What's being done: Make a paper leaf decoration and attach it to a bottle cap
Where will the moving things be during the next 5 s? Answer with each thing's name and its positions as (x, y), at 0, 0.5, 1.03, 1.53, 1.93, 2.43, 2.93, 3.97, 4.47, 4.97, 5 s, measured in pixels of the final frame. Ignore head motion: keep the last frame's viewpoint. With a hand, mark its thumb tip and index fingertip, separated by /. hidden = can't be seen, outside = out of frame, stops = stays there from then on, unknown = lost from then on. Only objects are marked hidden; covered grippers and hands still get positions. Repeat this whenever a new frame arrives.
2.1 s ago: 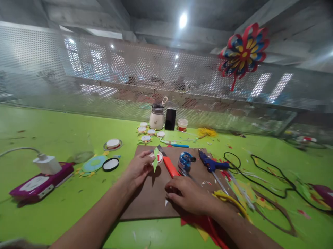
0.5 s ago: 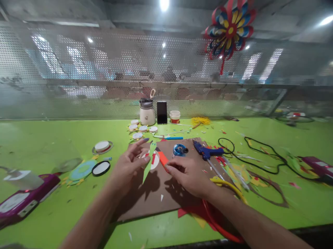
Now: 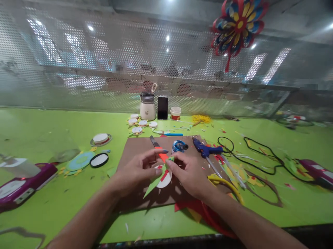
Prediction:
green paper leaf: (157, 179) (158, 183) (158, 185) (161, 179) (160, 173) (154, 150) (170, 143) (173, 148) stops
white cap with red trim: (163, 177) (164, 180) (164, 181) (164, 183) (163, 176) (157, 150) (172, 145) (173, 148) stops
blue tape dispenser: (180, 147) (180, 147) (180, 147) (180, 147) (180, 147) (179, 148) (188, 136) (189, 137) (188, 144) stops
left hand: (165, 169)/(167, 153) (165, 175)/(169, 161) (166, 178)/(168, 154) (164, 177)/(167, 153) (163, 174)/(165, 154) (155, 154)/(153, 139) (172, 138)/(170, 138) (140, 133)/(141, 130) (94, 129)/(93, 127) unknown
right hand: (167, 161)/(168, 168) (166, 162)/(167, 169) (161, 166)/(161, 162) (161, 171)/(162, 152) (162, 166)/(164, 150) (185, 154)/(184, 140) (185, 143)/(187, 125) (185, 142)/(187, 125) (189, 149)/(188, 131) (201, 150)/(198, 150) (201, 151)/(198, 152)

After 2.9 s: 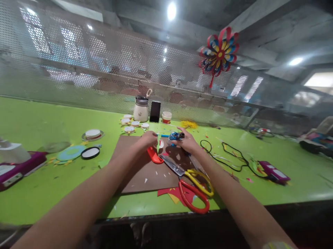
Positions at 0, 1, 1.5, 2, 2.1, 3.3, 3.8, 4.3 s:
green paper leaf: (159, 142) (162, 147) (162, 147) (162, 146) (162, 146) (142, 139) (87, 163) (107, 175)
white cap with red trim: (160, 145) (162, 148) (162, 148) (164, 147) (164, 147) (145, 137) (93, 163) (112, 169)
blue tape dispenser: (175, 138) (176, 138) (175, 145) stops
left hand: (161, 139)/(160, 138) (133, 131)/(134, 130) (91, 124)/(89, 122) unknown
right hand: (171, 142)/(175, 128) (172, 142)/(175, 128) (175, 149)/(175, 133) (184, 149)/(182, 149) (184, 150)/(182, 150) (183, 153)/(179, 154) (126, 199)/(125, 189) (139, 171)/(139, 178)

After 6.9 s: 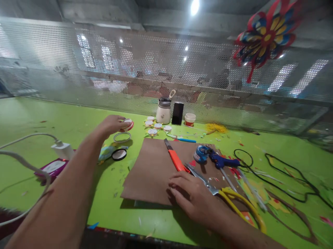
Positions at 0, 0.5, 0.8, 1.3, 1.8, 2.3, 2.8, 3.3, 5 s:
white cap with red trim: (127, 122) (170, 140) (181, 150) (177, 150) (172, 148) (170, 148) (173, 154) (170, 153) hidden
white cap with red trim: (128, 127) (172, 145) (185, 152) (182, 153) (185, 160) (187, 155) (187, 137) (182, 152) (179, 166)
left hand: (132, 124)/(129, 124) (171, 141)/(175, 134) (184, 149)/(189, 147) (179, 145)/(184, 148) (171, 142)/(177, 143) (176, 156)/(177, 141) (177, 159)/(183, 152) (170, 144)/(176, 146) unknown
right hand: (174, 192)/(168, 192) (182, 167)/(185, 146) (181, 163)/(187, 140) (183, 162)/(185, 143) (184, 165)/(184, 148) (187, 162)/(186, 144) (186, 143)/(187, 128) (179, 159)/(178, 141) (177, 175)/(174, 154)

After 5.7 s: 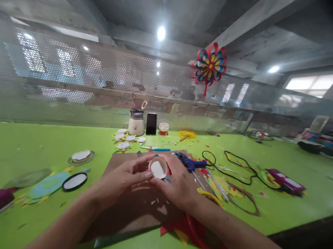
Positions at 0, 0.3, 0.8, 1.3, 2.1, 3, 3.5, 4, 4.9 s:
white cap with red trim: (158, 168) (159, 172) (157, 167) (144, 153) (135, 148) (134, 150) (137, 153) (139, 155) (141, 158)
red and yellow handled scissors: (194, 206) (194, 206) (194, 206) (194, 206) (188, 200) (203, 190) (183, 201) (184, 203) (187, 207)
left hand: (154, 173)/(161, 156) (156, 173)/(165, 161) (155, 164)/(160, 160) (139, 153)/(145, 141) (126, 146)/(136, 137) (128, 150)/(135, 136) (131, 156)/(141, 143) (136, 160)/(144, 146) (138, 165)/(146, 149)
right hand: (153, 179)/(156, 157) (156, 186)/(160, 157) (160, 182)/(160, 161) (174, 186)/(168, 184) (213, 221)/(191, 198) (209, 214)/(192, 185) (178, 226)/(168, 197) unknown

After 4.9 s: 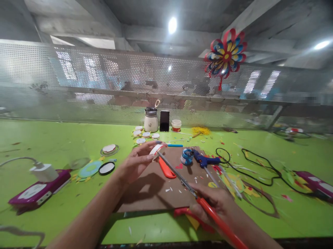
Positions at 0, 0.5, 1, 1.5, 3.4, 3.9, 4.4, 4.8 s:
white cap with red trim: (156, 151) (156, 151) (156, 152) (157, 153) (159, 158) stops
red and yellow handled scissors: (196, 195) (197, 197) (197, 198) (197, 199) (202, 203) stops
left hand: (153, 157)/(159, 143) (153, 158)/(160, 144) (154, 159)/(160, 145) (155, 160)/(161, 146) (152, 159)/(163, 151) stops
right hand: (187, 209)/(183, 205) (187, 210)/(183, 206) (188, 211)/(189, 212) (188, 212)/(188, 212) (213, 212)/(215, 238) (206, 202)/(205, 234) (202, 212)/(189, 205) (205, 205)/(189, 215)

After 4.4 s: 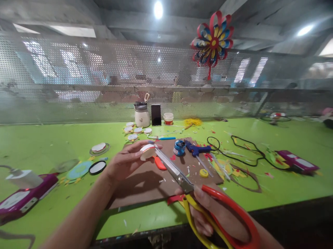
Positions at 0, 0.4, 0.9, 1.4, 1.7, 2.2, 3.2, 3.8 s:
white cap with red trim: (147, 151) (148, 152) (147, 153) (148, 153) (148, 153) (149, 153) (150, 151) (154, 151)
left hand: (142, 153)/(152, 143) (142, 154)/(152, 144) (142, 156)/(154, 146) (142, 156)/(154, 146) (142, 157)/(154, 146) (144, 157)/(154, 147) (150, 160)/(155, 145) (157, 160)/(154, 143)
right hand: (190, 199)/(179, 193) (192, 192)/(179, 203) (194, 194)/(198, 219) (210, 226)/(194, 211) (216, 228)/(192, 210) (195, 194)/(185, 216) unknown

